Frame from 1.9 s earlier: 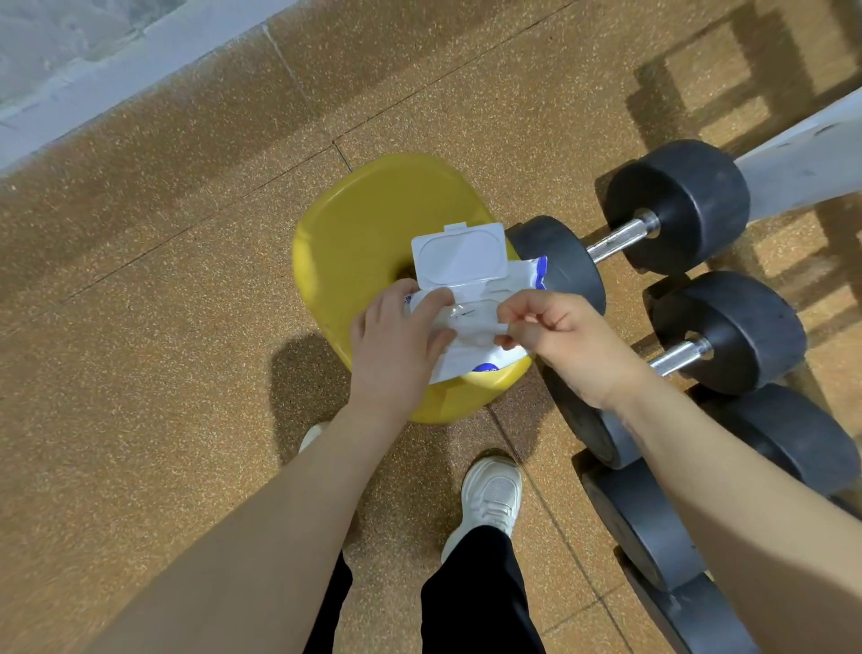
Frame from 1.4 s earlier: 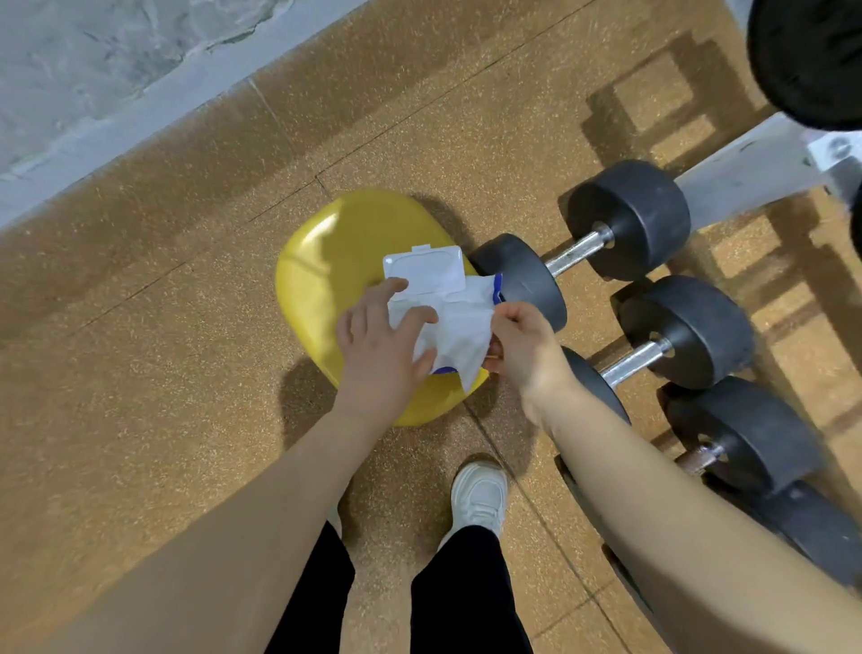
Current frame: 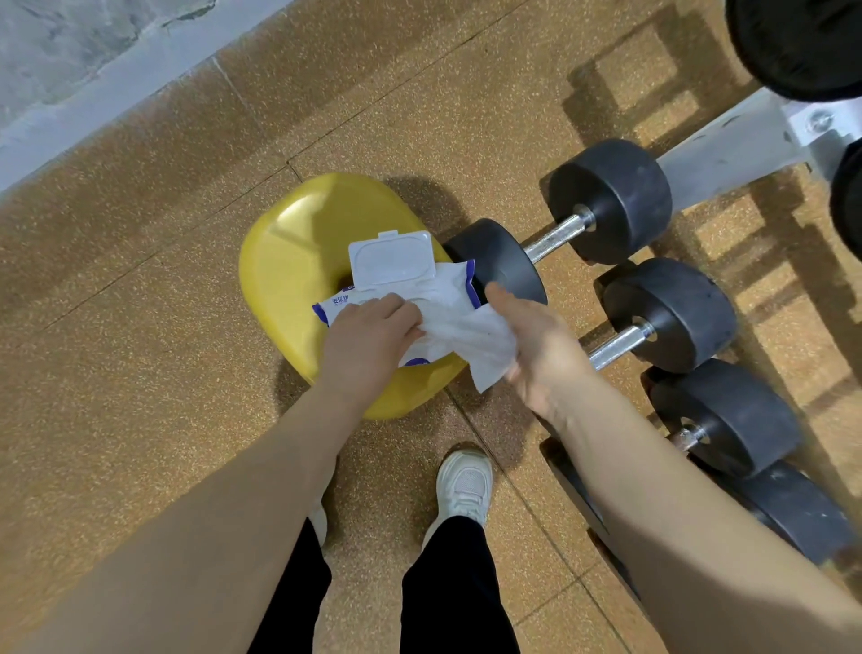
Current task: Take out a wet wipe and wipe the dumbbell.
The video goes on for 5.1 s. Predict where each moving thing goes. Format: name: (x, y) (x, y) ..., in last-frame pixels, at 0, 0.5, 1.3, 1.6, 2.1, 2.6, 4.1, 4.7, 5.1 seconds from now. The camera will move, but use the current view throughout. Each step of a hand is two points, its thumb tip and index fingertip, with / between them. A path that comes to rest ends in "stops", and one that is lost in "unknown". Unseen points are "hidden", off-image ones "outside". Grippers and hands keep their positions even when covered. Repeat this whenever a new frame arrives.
white wet wipe: (474, 337) (557, 362) outside outside outside outside outside outside outside
left hand: (421, 325)/(406, 333) (394, 331)/(405, 294) outside/(843, 116) outside outside outside outside outside outside
right hand: (481, 293)/(472, 310) (573, 293)/(550, 300) outside outside outside outside outside outside outside

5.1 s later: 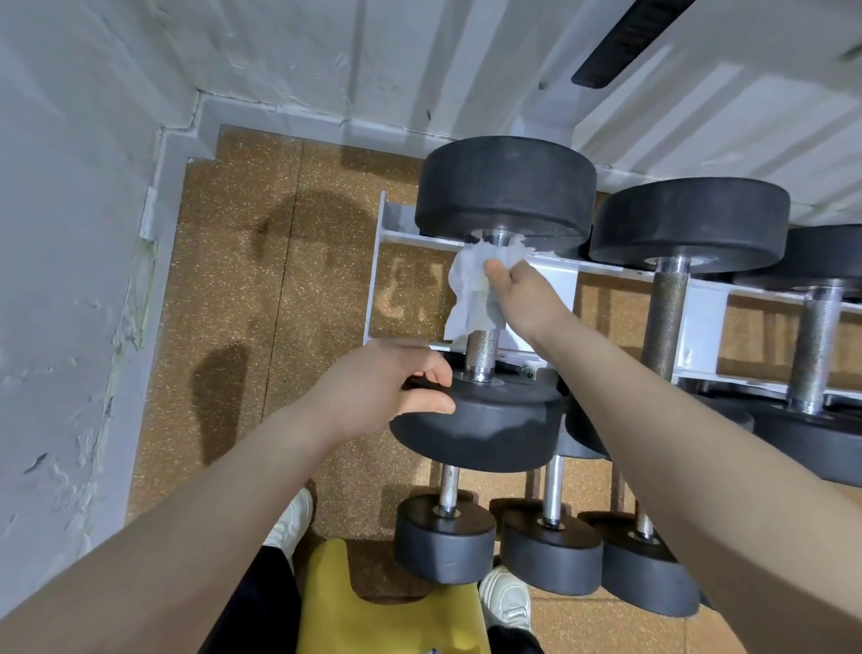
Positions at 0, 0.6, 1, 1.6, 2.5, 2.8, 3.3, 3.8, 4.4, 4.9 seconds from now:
white wet wipe: (478, 286) (476, 298) (479, 365) (464, 346) (502, 346) (569, 340) (541, 507) (453, 476) stops
left hand: (459, 406)/(450, 385) (454, 405)/(449, 383) (454, 404)/(452, 379) (450, 406)/(449, 381) (445, 397)/(449, 380) (418, 382)/(398, 345) (449, 535)/(448, 528) (442, 557)/(442, 526) (440, 553)/(439, 522) (441, 545)/(444, 532)
right hand: (488, 257)/(492, 298) (517, 297)/(506, 290) (485, 345)/(454, 344) (475, 344)/(454, 352) (519, 349)/(518, 354) (605, 342)/(575, 335) (562, 494)/(547, 501) (463, 467)/(459, 462) (441, 473)/(444, 477) (457, 468)/(456, 475)

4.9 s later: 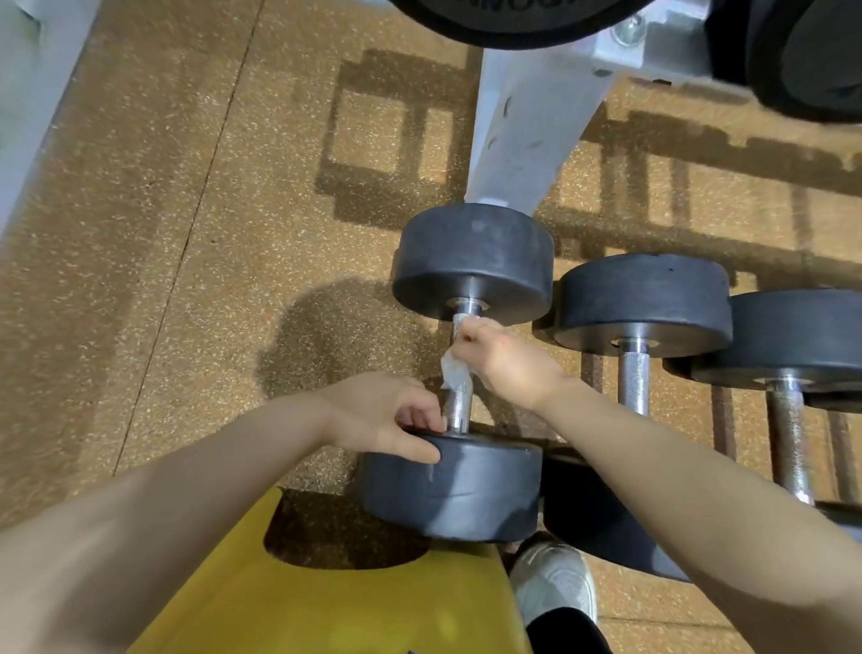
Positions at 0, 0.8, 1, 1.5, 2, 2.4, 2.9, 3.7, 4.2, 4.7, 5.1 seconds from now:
white wet wipe: (457, 364) (486, 330) (481, 407) (479, 400) (431, 349) (441, 399) (441, 407) (489, 400) (595, 405) (674, 405) (711, 369)
left hand: (441, 458)/(446, 437) (433, 449)/(448, 432) (434, 452)/(446, 435) (432, 447)/(443, 431) (434, 447)/(447, 427) (431, 450)/(444, 425) (433, 449)/(445, 424) (429, 449)/(444, 434) (427, 451)/(443, 439) (703, 406)/(662, 351) (665, 365)/(682, 359)
right hand: (471, 353)/(470, 362) (479, 329)/(470, 320) (483, 398)/(476, 399) (481, 409)/(461, 409) (454, 332)/(439, 336) (450, 388)/(440, 391) (430, 392)/(430, 409) (500, 398)/(490, 393) (595, 381)/(567, 383) (670, 381)/(658, 392) (757, 331)/(699, 343)

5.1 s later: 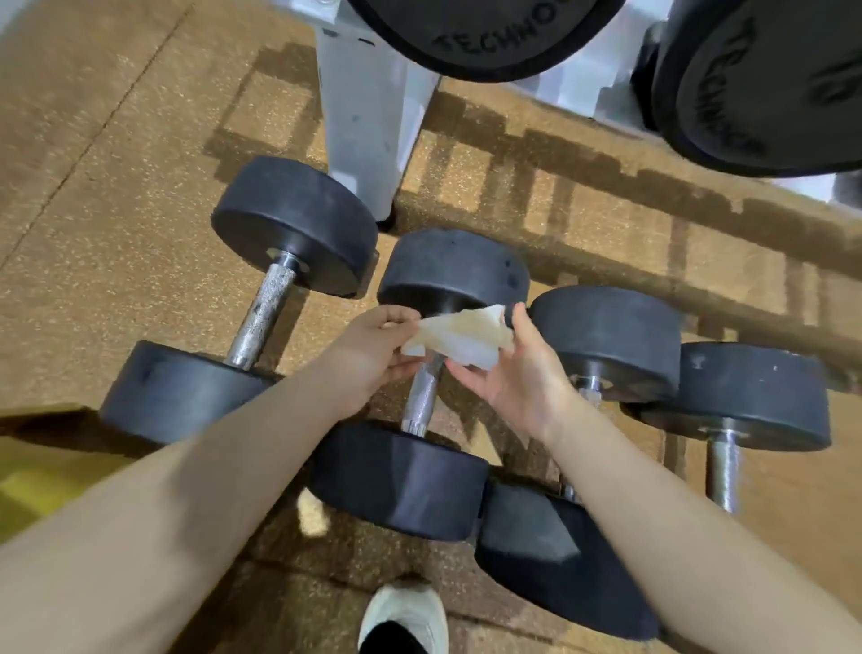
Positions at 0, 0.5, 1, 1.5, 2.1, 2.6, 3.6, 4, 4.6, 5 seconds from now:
white wet wipe: (461, 336) (439, 364) (436, 327) (414, 359) (420, 364) (407, 387) (452, 336) (447, 393) (427, 399) (449, 378)
left hand: (417, 325)/(427, 320) (418, 358)/(423, 358) (410, 430)/(408, 427) (403, 438)/(404, 430) stops
right hand: (506, 305)/(458, 312) (443, 364)/(434, 373) (450, 352)/(432, 325) (465, 370)/(431, 338) (458, 394)/(419, 374) (438, 404)/(393, 400) (477, 341)/(473, 352) (449, 419)/(453, 429) (427, 402)/(434, 409) (458, 370)/(448, 374)

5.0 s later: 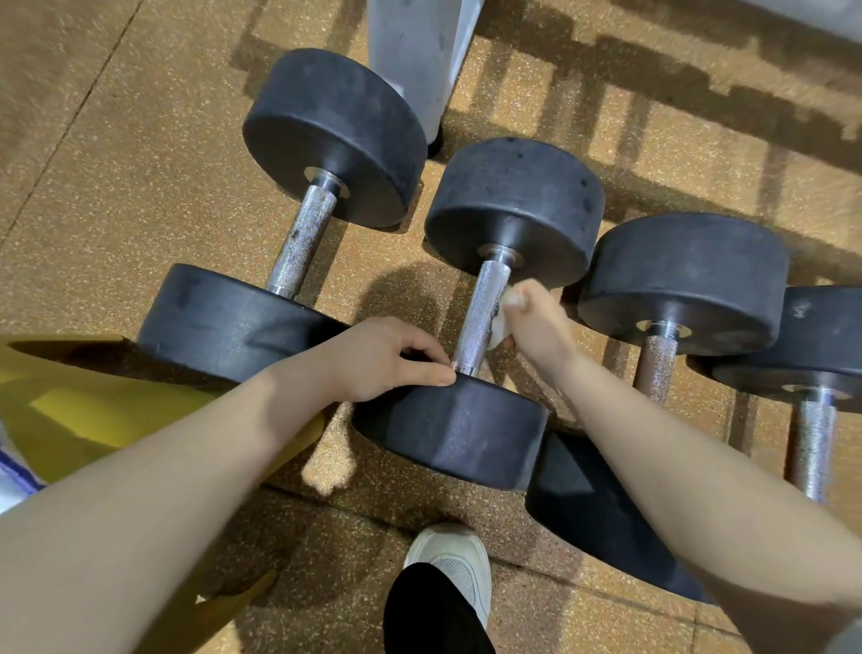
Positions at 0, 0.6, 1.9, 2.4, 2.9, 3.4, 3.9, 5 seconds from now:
white wet wipe: (504, 316) (488, 368) (456, 330) (452, 338) (460, 303) (540, 358) (637, 413) (704, 416)
left hand: (456, 374)/(455, 370) (458, 374)/(456, 369) (456, 376)/(456, 366) (455, 377)/(453, 369) (456, 376)/(454, 368) (478, 350)/(481, 320) (649, 394)/(641, 389) (729, 367)/(723, 354)
right hand: (514, 307)/(503, 312) (492, 373)/(490, 373) (481, 323)/(456, 309) (474, 335)/(456, 325) (472, 318)/(457, 304) (568, 329)/(547, 334) (687, 377)/(627, 381) (699, 394)/(706, 387)

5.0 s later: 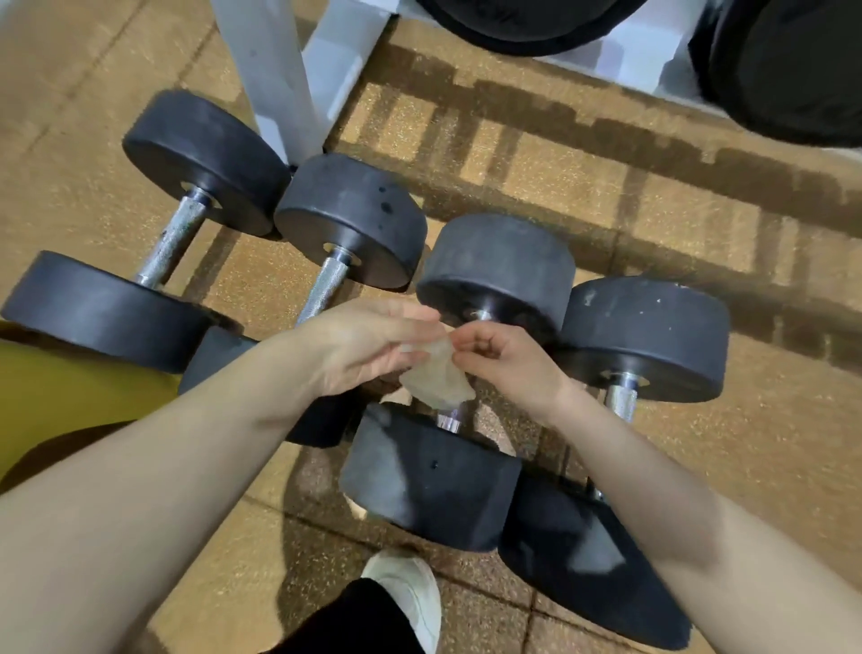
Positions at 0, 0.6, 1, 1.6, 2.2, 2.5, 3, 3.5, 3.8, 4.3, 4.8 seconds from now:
white wet wipe: (436, 372) (493, 380) (475, 336) (466, 331) (458, 373) (482, 339) (468, 380) (497, 366) (487, 424) stops
left hand: (439, 326)/(446, 318) (469, 355)/(473, 361) (423, 385)/(426, 395) (409, 424)/(418, 414) stops
right hand: (450, 358)/(441, 347) (501, 359)/(502, 367) (475, 342)/(474, 338) (476, 345)/(468, 331) (469, 392)/(438, 377) (504, 343)/(469, 313) (485, 408)/(458, 407) (495, 345)/(488, 353) (479, 404)/(471, 418) (496, 423)/(468, 427) (501, 421)/(474, 421)

